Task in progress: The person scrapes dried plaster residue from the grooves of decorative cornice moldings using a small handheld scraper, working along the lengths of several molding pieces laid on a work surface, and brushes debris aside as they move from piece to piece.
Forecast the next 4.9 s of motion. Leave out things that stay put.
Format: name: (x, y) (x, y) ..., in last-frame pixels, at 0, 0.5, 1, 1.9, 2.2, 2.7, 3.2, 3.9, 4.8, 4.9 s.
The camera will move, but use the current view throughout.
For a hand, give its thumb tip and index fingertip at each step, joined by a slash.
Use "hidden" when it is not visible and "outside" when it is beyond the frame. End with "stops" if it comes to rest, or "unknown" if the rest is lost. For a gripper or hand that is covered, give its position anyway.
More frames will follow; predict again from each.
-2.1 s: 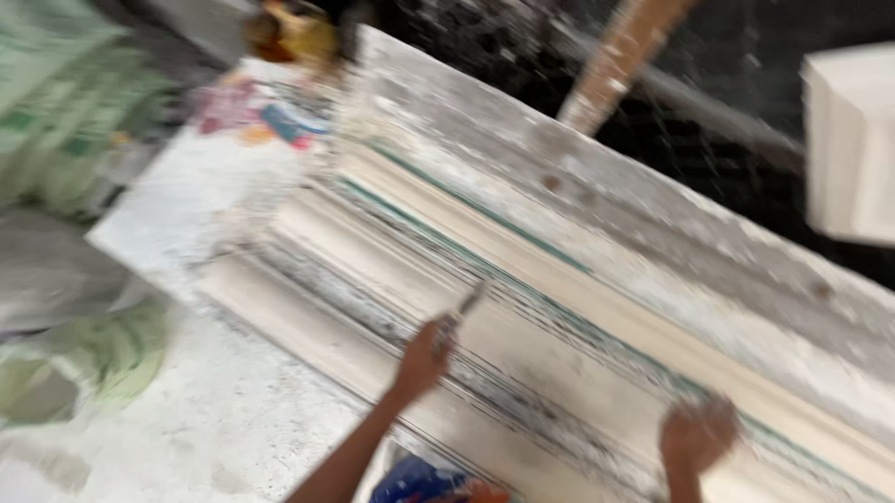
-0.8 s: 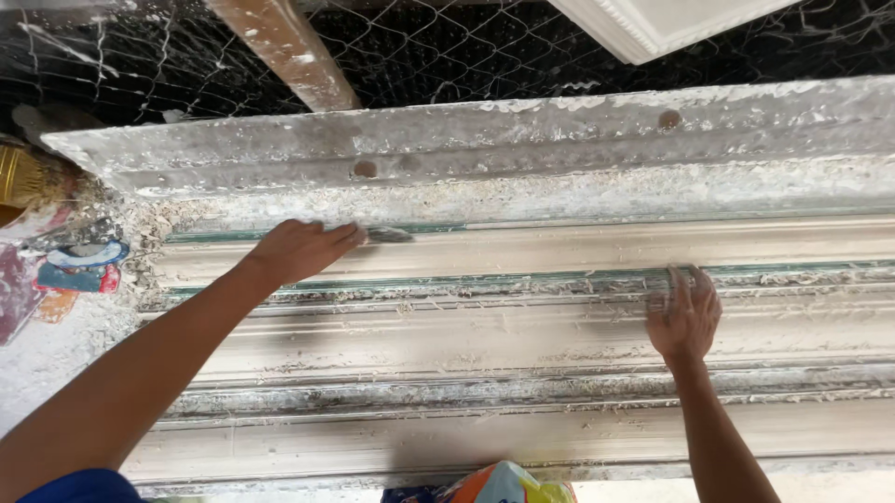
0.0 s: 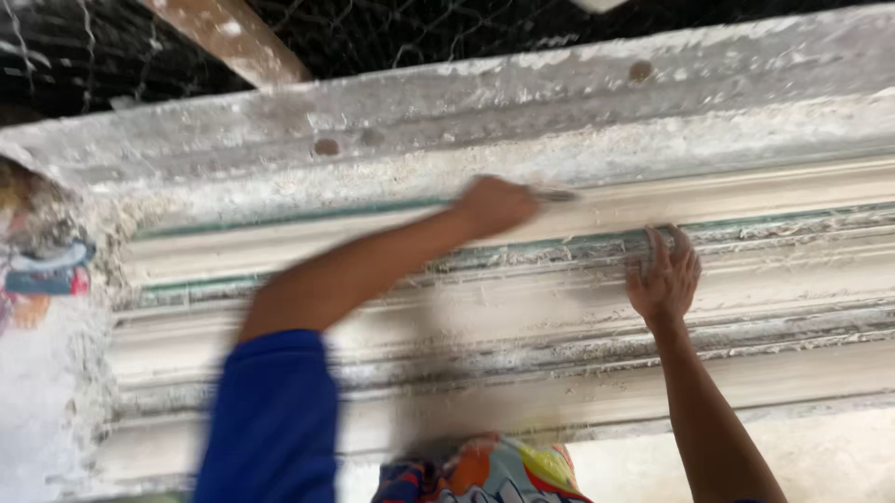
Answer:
small metal scraper with purple handle: (543, 197) (360, 199) (416, 192) (425, 205) (658, 168) (541, 170) (493, 181) (559, 190) (660, 175) (782, 162)
left hand: (518, 206)/(525, 199) (356, 206)/(366, 186) (402, 202)/(409, 188) (402, 218)/(433, 197) (638, 171)/(628, 174) (536, 177)/(533, 170) (493, 188)/(486, 179) (532, 203)/(555, 185) (644, 184)/(658, 167) (754, 167)/(751, 163)
right hand: (633, 258)/(652, 228) (632, 263)/(650, 231) (634, 262)/(649, 229) (618, 256)/(636, 228) (605, 262)/(620, 232) (784, 221)/(798, 198) (792, 229)/(805, 201) (796, 234)/(807, 204) (777, 233)/(802, 201) (778, 233)/(800, 200)

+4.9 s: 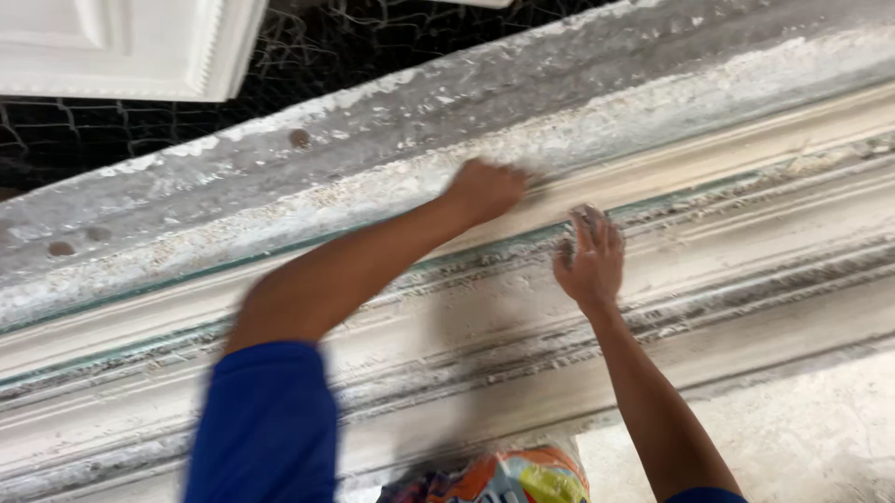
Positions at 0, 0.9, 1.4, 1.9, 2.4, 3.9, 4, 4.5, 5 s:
small metal scraper with purple handle: (531, 182) (408, 194) (534, 165) (556, 166) (472, 206) (546, 158) (486, 175) (854, 75) (618, 160)
left hand: (505, 190)/(508, 186) (390, 196)/(386, 199) (510, 173)/(510, 164) (533, 180)/(534, 161) (450, 224)/(477, 200) (541, 169)/(543, 149) (490, 185)/(495, 158) (829, 80)/(815, 67) (599, 176)/(618, 152)
right hand: (565, 245)/(576, 210) (731, 202)/(735, 170) (726, 208)/(732, 175) (727, 212)/(732, 184) (722, 215)/(731, 184) (722, 201)/(733, 163) (718, 202)/(730, 165) (692, 212)/(706, 175) (889, 144)/outside

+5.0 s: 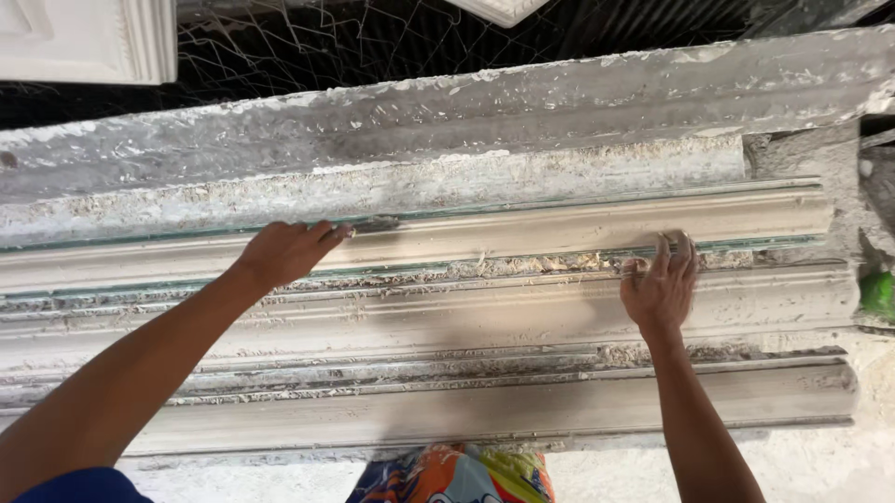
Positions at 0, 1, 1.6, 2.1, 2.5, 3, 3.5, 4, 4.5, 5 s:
small metal scraper with purple handle: (359, 226) (526, 210) (496, 211) (572, 202) (424, 199) (435, 205) (503, 201) (681, 189) (554, 208) (527, 205)
left hand: (333, 238)/(362, 219) (499, 218)/(506, 205) (464, 221)/(472, 210) (555, 207)/(551, 209) (411, 203)/(403, 201) (426, 213)/(440, 201) (490, 208)/(503, 198) (650, 198)/(671, 194) (535, 224)/(550, 214) (515, 218)/(517, 200)
right hand: (637, 259)/(664, 234) (652, 270)/(667, 238) (646, 268)/(663, 237) (643, 274)/(662, 238) (642, 272)/(660, 240) (643, 272)/(660, 239) (643, 272)/(659, 242) (640, 275)/(660, 244) (618, 271)/(648, 240) (728, 253)/(745, 227)

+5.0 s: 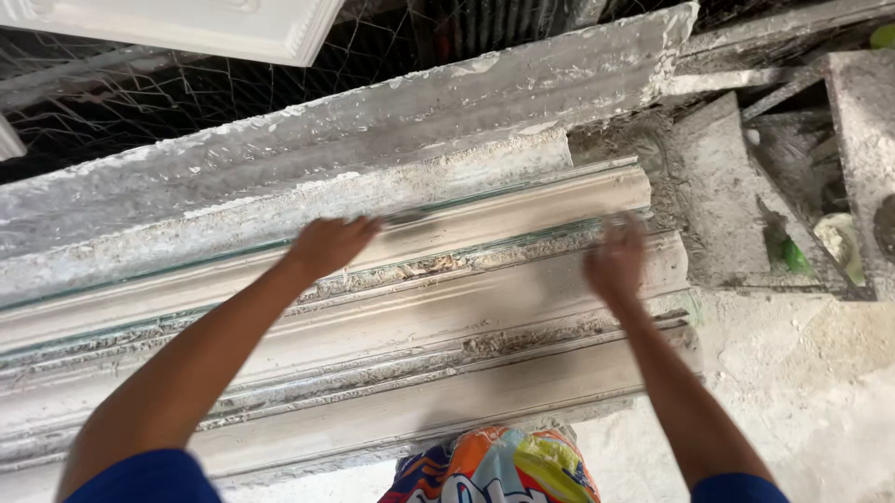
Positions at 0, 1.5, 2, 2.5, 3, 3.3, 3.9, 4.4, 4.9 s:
small metal scraper with purple handle: (392, 219) (626, 174) (358, 222) (592, 164) (637, 155) (553, 182) (566, 183) (622, 173) (602, 165)
left hand: (377, 233)/(386, 216) (599, 183)/(595, 191) (363, 229)/(366, 214) (577, 172)/(569, 171) (611, 164)/(603, 168) (529, 191)/(543, 176) (558, 185)/(556, 183) (598, 175)/(589, 184) (579, 171)/(578, 176)
right hand: (596, 236)/(604, 211) (622, 229)/(650, 214) (623, 235)/(649, 217) (626, 228)/(652, 212) (623, 232)/(646, 216) stops

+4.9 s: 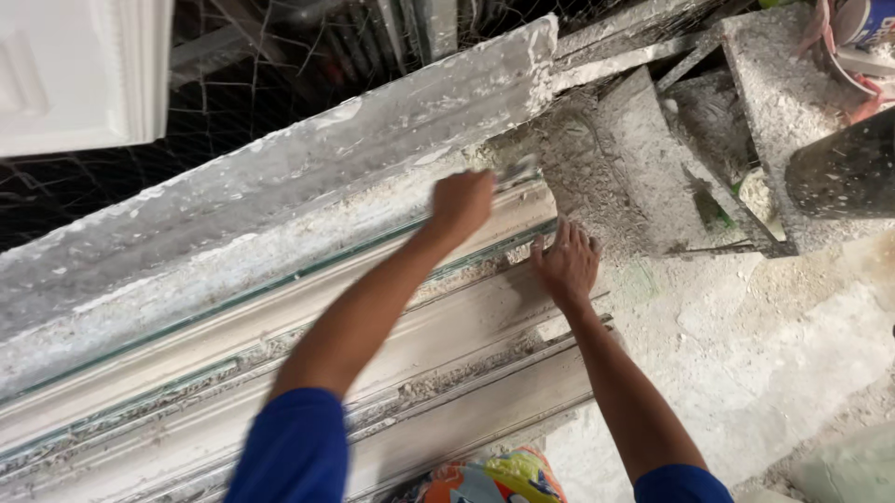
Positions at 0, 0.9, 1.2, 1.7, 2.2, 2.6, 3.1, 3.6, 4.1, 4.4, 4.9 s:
small metal scraper with purple handle: (506, 176) (456, 182) (443, 186) (433, 185) (331, 456) outside outside outside outside outside outside
left hand: (485, 185)/(486, 190) (434, 193)/(454, 179) (413, 198)/(441, 191) (418, 203)/(423, 210) (349, 478)/(310, 465) outside outside outside outside outside outside
right hand: (541, 236)/(565, 216) (546, 234)/(565, 214) (544, 235)/(566, 217) (547, 230)/(567, 209) (552, 224)/(561, 202) (378, 360)/(376, 346) outside outside outside outside outside

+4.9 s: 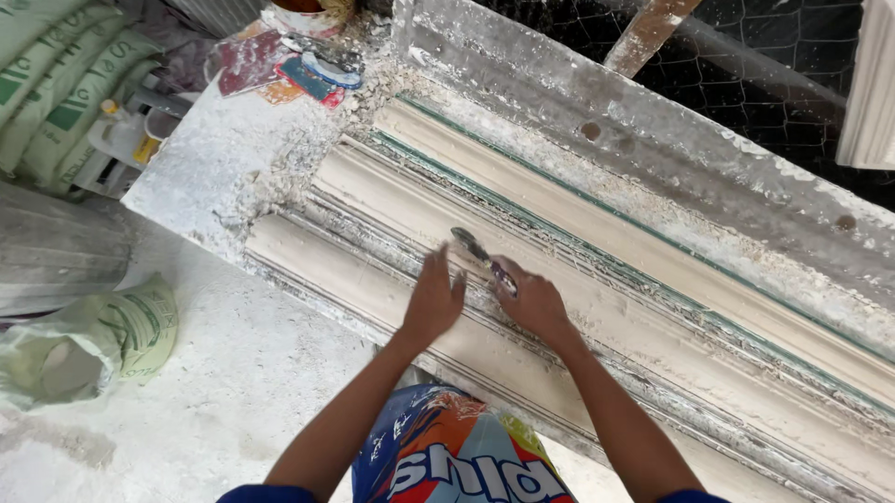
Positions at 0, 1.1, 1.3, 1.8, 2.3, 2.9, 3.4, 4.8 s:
small metal scraper with purple handle: (484, 260) (455, 230) (363, 185) (422, 199) (457, 212) (371, 163) (414, 190) (501, 255)
left hand: (462, 279)/(449, 245) (436, 225)/(431, 219) (356, 181)/(359, 172) (372, 230)/(368, 199) (376, 229)/(371, 197) (371, 222)/(370, 192) (399, 209)/(406, 197) (476, 256)/(477, 254)
right hand: (494, 287)/(495, 259) (441, 231)/(448, 220) (368, 192)/(376, 185) (425, 204)/(431, 220) (455, 211)/(460, 223) (370, 173)/(380, 179) (451, 254)/(451, 238) (585, 374)/(615, 366)

